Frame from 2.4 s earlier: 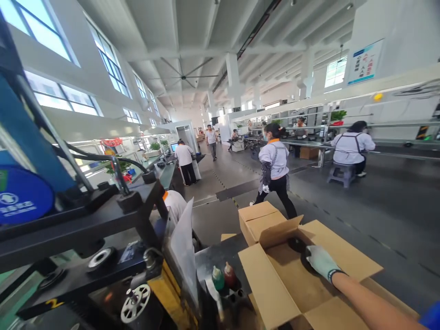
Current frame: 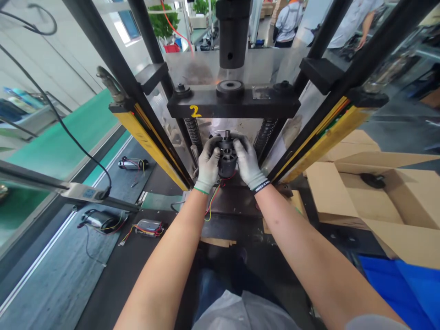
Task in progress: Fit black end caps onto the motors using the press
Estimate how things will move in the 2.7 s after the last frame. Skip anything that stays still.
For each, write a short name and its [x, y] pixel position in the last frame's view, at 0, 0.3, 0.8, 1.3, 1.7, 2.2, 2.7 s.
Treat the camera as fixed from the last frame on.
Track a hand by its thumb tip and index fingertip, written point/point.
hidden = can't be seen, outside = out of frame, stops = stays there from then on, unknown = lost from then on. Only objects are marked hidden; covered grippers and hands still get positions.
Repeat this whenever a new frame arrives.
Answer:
left hand: [220, 147]/[222, 139] [220, 140]/[222, 137] [219, 140]/[222, 139] [218, 140]/[224, 137] [218, 141]/[223, 137] [218, 140]/[223, 137] [209, 162]/[208, 146]
right hand: [237, 139]/[231, 135] [238, 139]/[232, 135] [238, 137]/[233, 138] [238, 136]/[233, 139] [238, 138]/[233, 139] [237, 142]/[232, 141] [240, 158]/[241, 141]

